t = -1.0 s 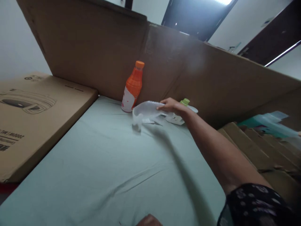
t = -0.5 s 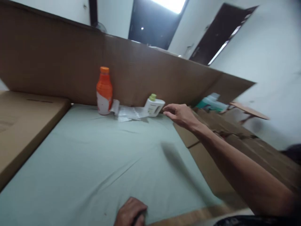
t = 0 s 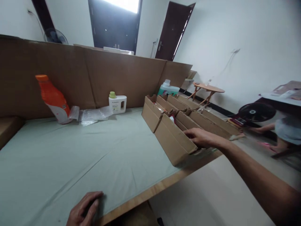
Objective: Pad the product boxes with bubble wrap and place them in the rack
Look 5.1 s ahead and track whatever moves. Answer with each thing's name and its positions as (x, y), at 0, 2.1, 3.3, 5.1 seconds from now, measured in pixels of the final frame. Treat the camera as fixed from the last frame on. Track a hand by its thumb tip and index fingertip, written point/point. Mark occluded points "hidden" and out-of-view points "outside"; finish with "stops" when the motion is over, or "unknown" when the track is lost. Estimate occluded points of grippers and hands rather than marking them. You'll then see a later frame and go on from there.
crumpled bubble wrap bunch: hidden (132, 174) (132, 180) (133, 167)
right hand: (187, 140)/(184, 142) (195, 109)/(193, 111) (223, 125)/(223, 126) unknown

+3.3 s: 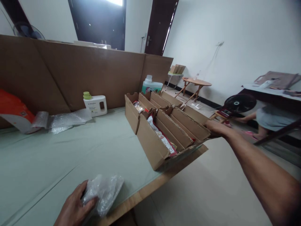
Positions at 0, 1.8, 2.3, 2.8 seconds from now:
crumpled bubble wrap bunch: (103, 191) (107, 175) (107, 177) (139, 171)
left hand: (93, 192)/(93, 185) (100, 181)/(101, 170) (97, 184)/(101, 176) (126, 169)/(125, 158)

